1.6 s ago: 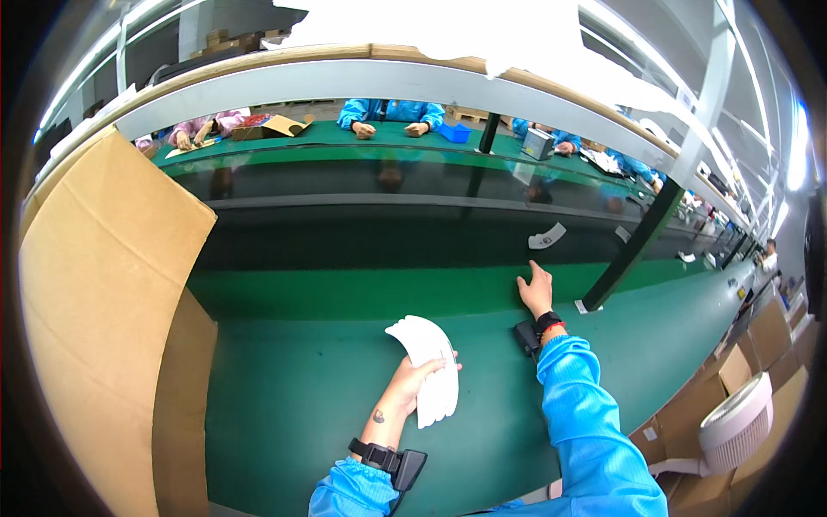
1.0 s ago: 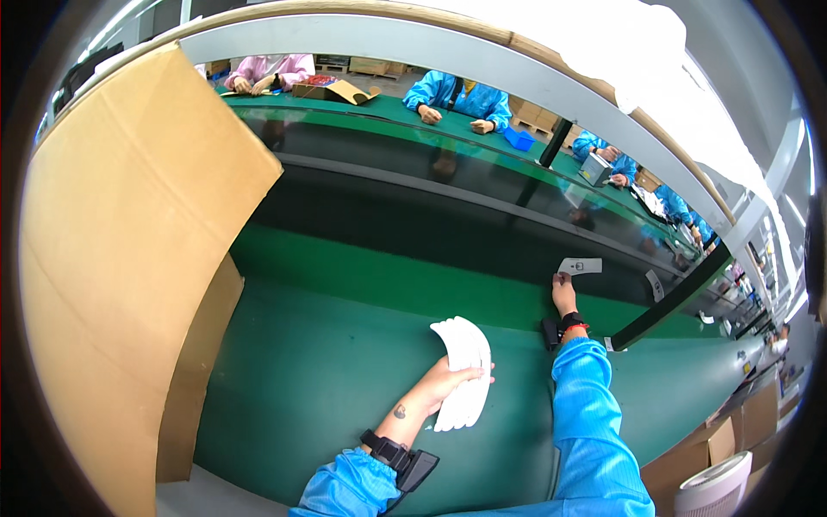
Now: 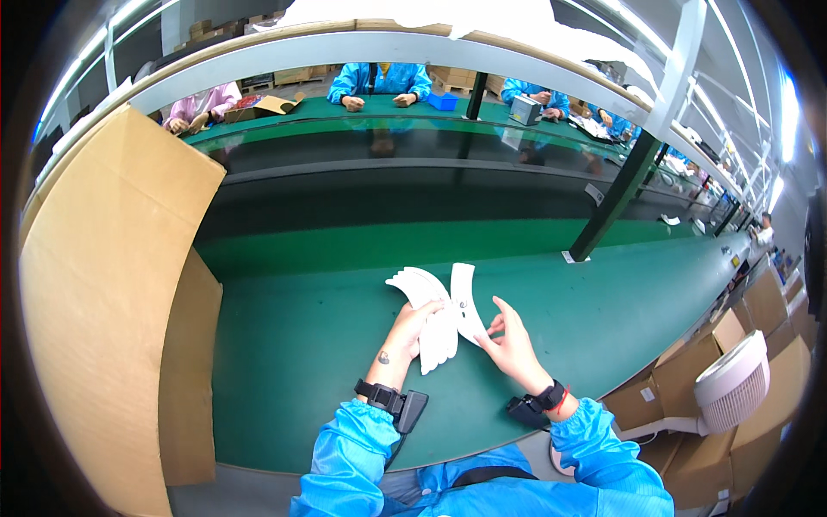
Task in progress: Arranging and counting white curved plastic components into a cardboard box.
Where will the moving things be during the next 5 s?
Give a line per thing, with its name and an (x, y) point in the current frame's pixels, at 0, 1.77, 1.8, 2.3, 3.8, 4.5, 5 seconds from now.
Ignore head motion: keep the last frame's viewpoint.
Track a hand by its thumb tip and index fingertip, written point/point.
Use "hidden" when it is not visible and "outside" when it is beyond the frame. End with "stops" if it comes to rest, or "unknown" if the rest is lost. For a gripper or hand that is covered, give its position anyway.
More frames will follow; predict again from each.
white curved plastic part: (463, 304) (448, 294) (447, 294) (450, 294) hidden hidden hidden
white curved plastic part: (594, 194) (594, 194) (594, 194) (594, 194) (594, 194) (514, 190) (413, 234)
right hand: (477, 337)/(492, 304) (453, 323)/(452, 297) (454, 319)/(451, 296) (461, 311)/(457, 294) (516, 258)/(521, 248) (527, 217)/(536, 205) (505, 256)/(506, 247)

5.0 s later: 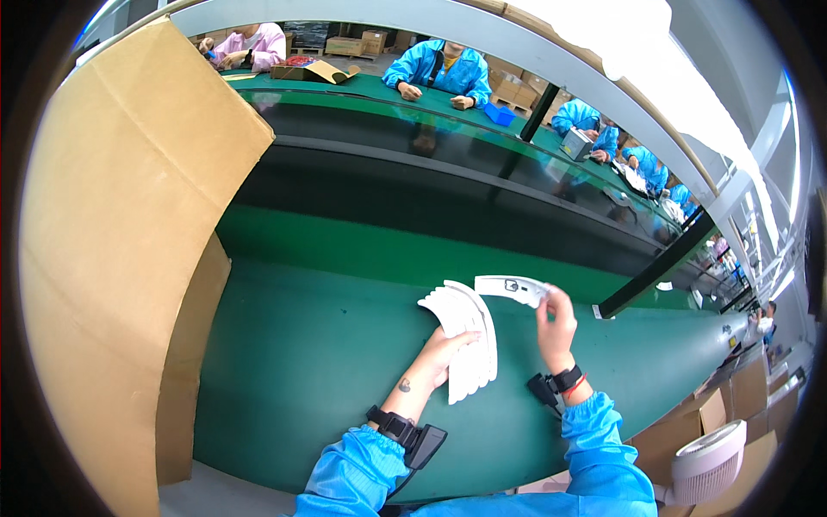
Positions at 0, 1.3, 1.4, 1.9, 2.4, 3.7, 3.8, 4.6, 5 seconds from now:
stack of white curved plastic parts: (468, 336) (471, 340) (472, 340) (482, 346) (483, 345) (390, 270) (315, 244) hidden hidden
white curved plastic part: (512, 288) (518, 352) (529, 364) (562, 397) hidden hidden hidden hidden hidden
left hand: (478, 335)/(481, 324) (482, 347)/(487, 331) (482, 349)/(487, 331) (488, 359)/(493, 336) (488, 356)/(496, 332) (526, 409)/(394, 270) (507, 407)/(368, 263) unknown
right hand: (544, 300)/(548, 291) (501, 347)/(500, 338) (495, 353)/(506, 334) (493, 367)/(515, 335) (500, 358)/(523, 324) (555, 368)/(545, 175) (561, 364)/(521, 161) unknown

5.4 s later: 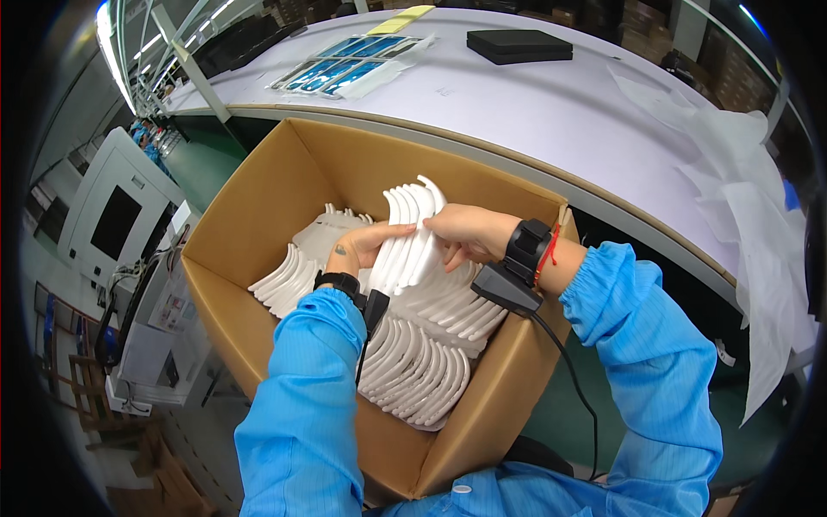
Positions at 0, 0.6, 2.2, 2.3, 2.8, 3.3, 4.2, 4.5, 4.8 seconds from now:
stack of white curved plastic parts: (411, 235) (420, 252) (459, 287) stops
left hand: (415, 227)/(423, 232) (437, 255)/(443, 258) (463, 272)/(447, 256) (463, 271)/(440, 251) (477, 277)/(463, 253) (475, 266)/(462, 248) (464, 285)/(456, 259) (436, 271)/(418, 259) (448, 275)/(432, 261)
right hand: (428, 221)/(437, 242) (436, 266)/(443, 268) (658, 410)/(657, 373) (660, 418)/(660, 385) (651, 425)/(654, 398) (646, 425)/(650, 400) (649, 434)/(654, 411) (648, 436)/(654, 415) (644, 430)/(649, 409)

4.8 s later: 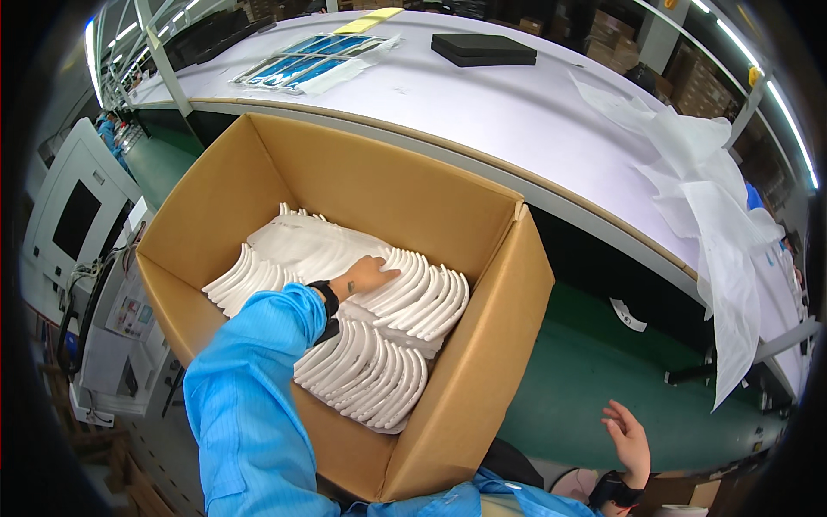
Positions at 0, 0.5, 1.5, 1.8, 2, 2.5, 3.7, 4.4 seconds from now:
white curved plastic part: (628, 315) (628, 315) (628, 315) (628, 315) (628, 315) (614, 299) (607, 430) (614, 429)
left hand: (398, 277)/(382, 264) (405, 276)/(387, 263) (419, 293)/(405, 258) (421, 274)/(418, 248) (435, 265)/(437, 243) (544, 508)/(531, 477) (572, 378)/(578, 368) (574, 386)/(580, 364)
right hand: (609, 422)/(613, 402) (604, 419)/(607, 399) (593, 429)/(596, 411) (587, 392)/(591, 379) (581, 366)/(591, 355) (567, 303)/(569, 299) (582, 364)/(600, 345) (585, 368)/(583, 352)

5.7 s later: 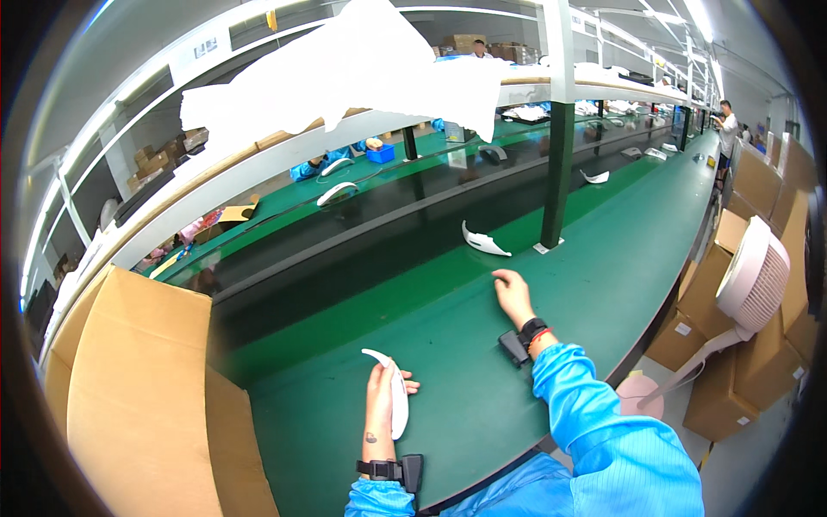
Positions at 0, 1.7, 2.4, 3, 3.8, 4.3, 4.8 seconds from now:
white curved plastic part: (397, 390) (392, 389) (392, 386) (371, 385) (407, 401) stops
white curved plastic part: (483, 242) (418, 310) (394, 320) (427, 383) (424, 394) (408, 396) (411, 395)
left hand: (387, 364)/(395, 361) (395, 360)/(395, 359) (403, 362)/(395, 355) (364, 362)/(376, 348) (433, 383)/(438, 381) (394, 367)/(406, 363) (404, 372)/(410, 365)
right hand: (494, 282)/(492, 274) (442, 296)/(467, 278) (412, 360)/(411, 349) (432, 332)/(423, 336) (406, 345)/(398, 350) (408, 357)/(405, 358) (407, 357)/(405, 360)

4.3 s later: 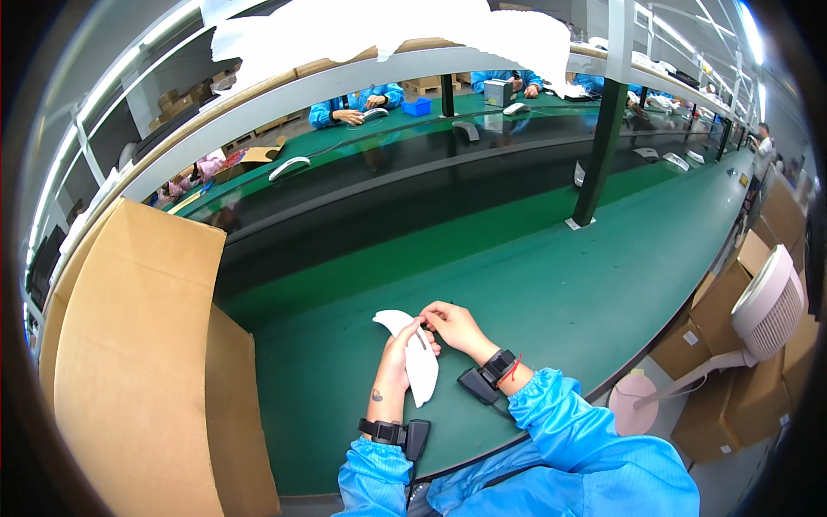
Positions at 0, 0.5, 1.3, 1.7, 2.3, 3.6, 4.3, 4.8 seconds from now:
white curved plastic part: (413, 358) (417, 358) (417, 358) (415, 359) (417, 356) (411, 350) (369, 313) hidden
white curved plastic part: (424, 354) (426, 354) (428, 354) (425, 357) (427, 352) (420, 348) (376, 309) hidden
white curved plastic part: (579, 174) (579, 174) (579, 174) (579, 174) (532, 181) (364, 328) (420, 344) (419, 357)
left hand: (414, 322)/(425, 319) (423, 328)/(430, 322) (424, 326)/(431, 325) (420, 328)/(425, 323) (425, 329)/(430, 324) (408, 316)/(412, 316) (393, 315)/(373, 304) (457, 373)/(450, 337)
right hand: (429, 313)/(425, 314) (428, 313)/(424, 316) (427, 315)/(424, 317) (445, 284)/(436, 280) (527, 209)/(539, 193) (448, 342)/(453, 343) (487, 300)/(491, 321) (482, 310)/(479, 337)

